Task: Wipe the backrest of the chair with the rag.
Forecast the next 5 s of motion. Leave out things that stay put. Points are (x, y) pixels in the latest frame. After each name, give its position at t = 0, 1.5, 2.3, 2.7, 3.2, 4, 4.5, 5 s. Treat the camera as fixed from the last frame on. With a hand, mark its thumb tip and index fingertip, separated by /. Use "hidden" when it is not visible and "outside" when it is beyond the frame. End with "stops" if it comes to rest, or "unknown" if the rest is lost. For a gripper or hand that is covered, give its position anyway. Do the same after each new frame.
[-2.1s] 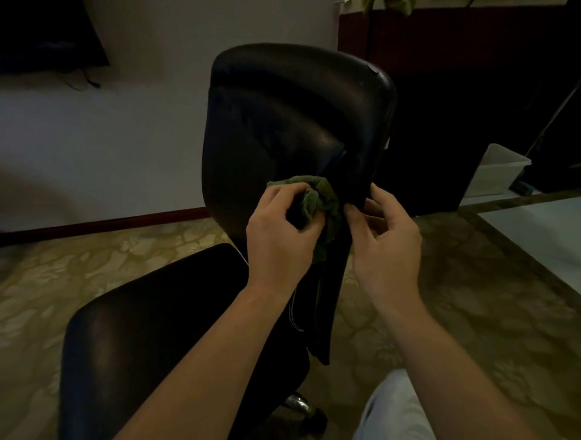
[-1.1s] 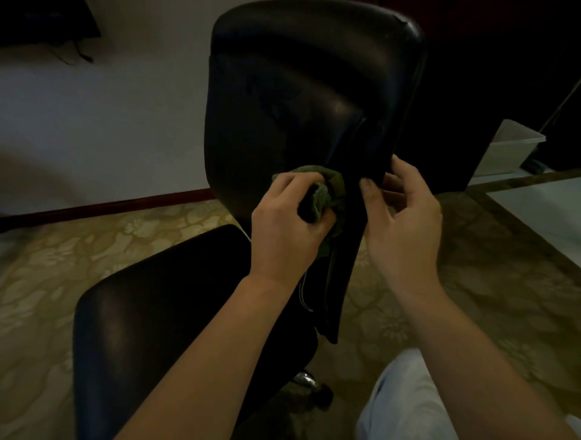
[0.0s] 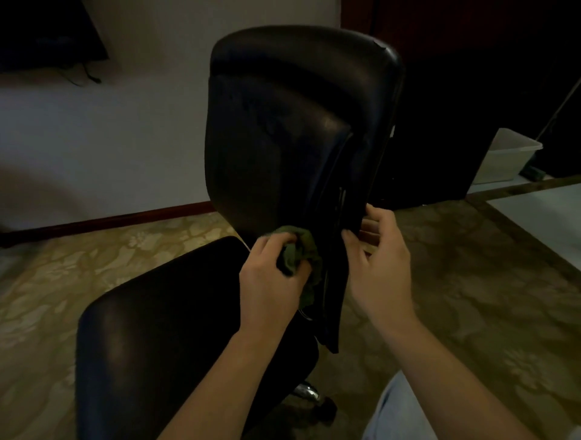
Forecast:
green rag: (301, 254) (311, 220) (310, 227) (301, 255) (302, 237) (288, 261) (288, 283) (293, 256)
left hand: (306, 260)/(298, 234) (312, 227)/(301, 199) (310, 235)/(298, 201) (303, 265)/(290, 234) (301, 238)/(290, 214) (288, 264)/(283, 241) (293, 288)/(289, 275) (300, 258)/(292, 234)
right hand: (348, 228)/(357, 205) (343, 252)/(346, 234) (343, 251)/(347, 233) (344, 253)/(348, 233) stops

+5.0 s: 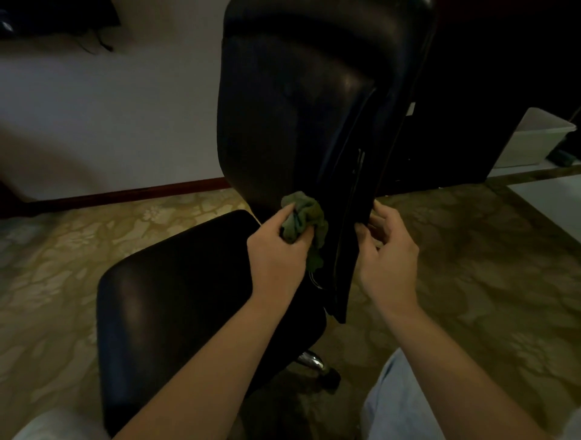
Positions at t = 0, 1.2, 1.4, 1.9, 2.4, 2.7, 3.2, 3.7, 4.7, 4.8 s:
green rag: (306, 221) (309, 232) (304, 251) (305, 248) (288, 280) (304, 256) (294, 291) (303, 270) (308, 278) (309, 281)
left hand: (313, 223)/(306, 199) (314, 237)/(304, 220) (310, 259)/(302, 242) (309, 249)/(301, 232) (294, 284)/(287, 271) (310, 254)/(299, 241) (301, 291)/(292, 275) (305, 267)/(295, 254) (308, 278)/(299, 273) (310, 282)/(299, 274)
right hand: (360, 223)/(367, 199) (354, 236)/(359, 214) stops

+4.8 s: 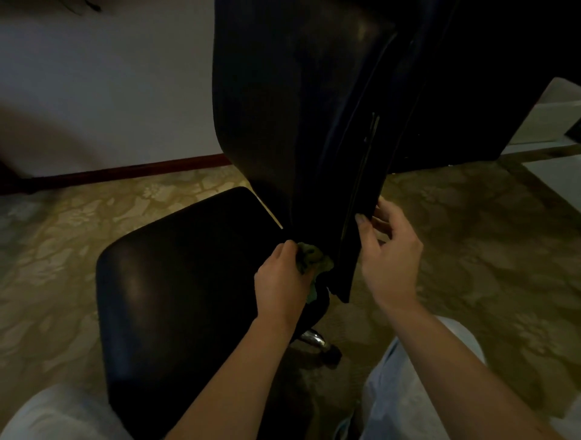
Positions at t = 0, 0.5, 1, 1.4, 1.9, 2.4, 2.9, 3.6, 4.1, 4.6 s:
green rag: (312, 262) (312, 265) (320, 283) (277, 256) (348, 119) (345, 127) (338, 115) (343, 139) (350, 111) (334, 139)
left hand: (313, 263)/(302, 254) (312, 262)/(300, 258) (321, 272)/(307, 266) (276, 250)/(274, 236) (359, 157)/(361, 120) (355, 171)/(360, 134) (325, 165)/(335, 130) (358, 181)/(357, 155) (359, 160)/(363, 125) (336, 185)/(341, 154)
right hand: (362, 216)/(370, 193) (363, 216)/(370, 195) (361, 216)/(368, 196) (360, 204)/(363, 194) (414, 127)/(393, 114) (411, 139)/(390, 115) (405, 140)/(387, 119) (398, 143)/(391, 117) (379, 160)/(391, 123) (381, 165)/(395, 123)

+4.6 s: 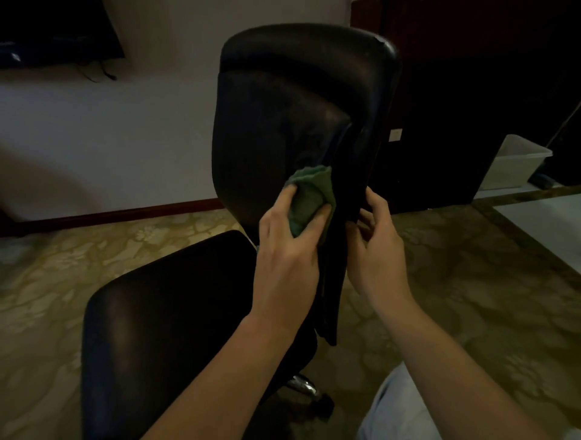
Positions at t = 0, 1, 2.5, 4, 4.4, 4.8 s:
green rag: (310, 195) (318, 201) (310, 240) (309, 244) (306, 257) (299, 274)
left hand: (314, 232)/(317, 207) (328, 237)/(332, 205) (320, 270)/(324, 245) (319, 276)/(320, 248) (320, 287)/(321, 262) (303, 308)/(307, 277)
right hand: (349, 215)/(358, 184) (354, 222)/(362, 186) (345, 251)/(359, 210) (346, 272)/(345, 250) (352, 270)/(346, 247) (352, 272)/(346, 247)

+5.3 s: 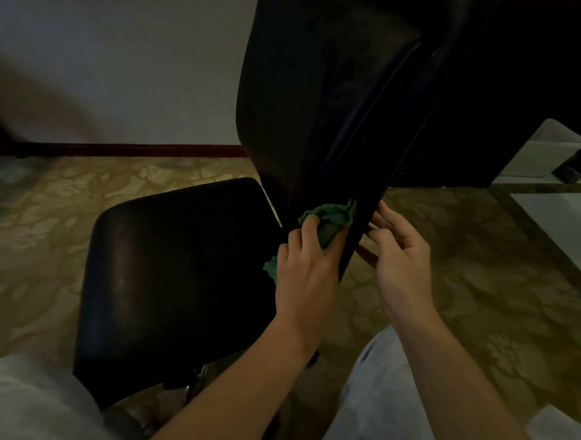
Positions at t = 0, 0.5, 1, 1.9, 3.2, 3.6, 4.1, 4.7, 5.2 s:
green rag: (327, 223) (308, 248) (348, 219) (337, 241) (303, 267) (330, 226) (331, 245) (333, 243) (314, 283)
left hand: (333, 260)/(337, 227) (306, 282)/(314, 251) (334, 245)/(333, 214) (337, 278)/(343, 264) (303, 296)/(315, 270) (317, 260)/(315, 223) (326, 277)/(327, 255) (330, 276)/(328, 247) (312, 296)/(314, 270)
right hand: (374, 225)/(373, 194) (369, 229)/(373, 194) (383, 223)/(374, 197) (386, 224)/(374, 196) (375, 225)/(376, 195) (367, 220)/(373, 197) (368, 221)/(373, 198) (363, 225)/(371, 199) (350, 239)/(372, 200)

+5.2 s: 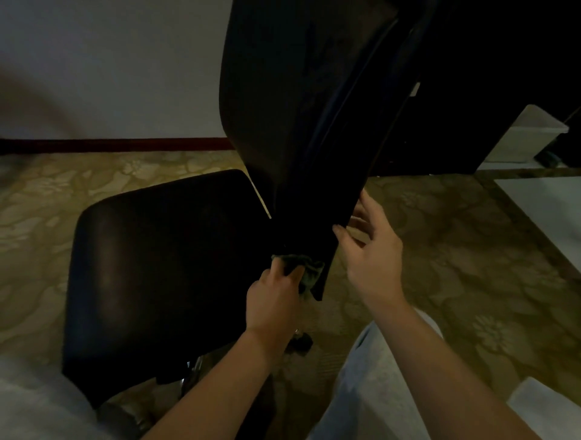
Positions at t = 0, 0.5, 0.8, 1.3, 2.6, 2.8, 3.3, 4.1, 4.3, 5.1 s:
green rag: (302, 271) (323, 237) (325, 240) (301, 274) (309, 248) (317, 244) (317, 262) (314, 262) (302, 286) (317, 262)
left hand: (301, 284)/(303, 259) (308, 269)/(314, 237) (314, 270)/(320, 243) (290, 317)/(303, 281) (307, 275)/(314, 248) (310, 263)/(314, 241) (313, 285)/(316, 271) (311, 289)/(315, 273) (299, 310)/(307, 296) (309, 285)/(315, 271)
right hand: (336, 225)/(357, 185) (329, 245)/(342, 214) (334, 249)/(345, 214) (349, 245)/(342, 216) (338, 235)/(337, 220) (345, 233)/(336, 222) (339, 234)/(336, 221) (338, 234)/(334, 222) (330, 241)/(334, 227) (329, 240)/(335, 226)

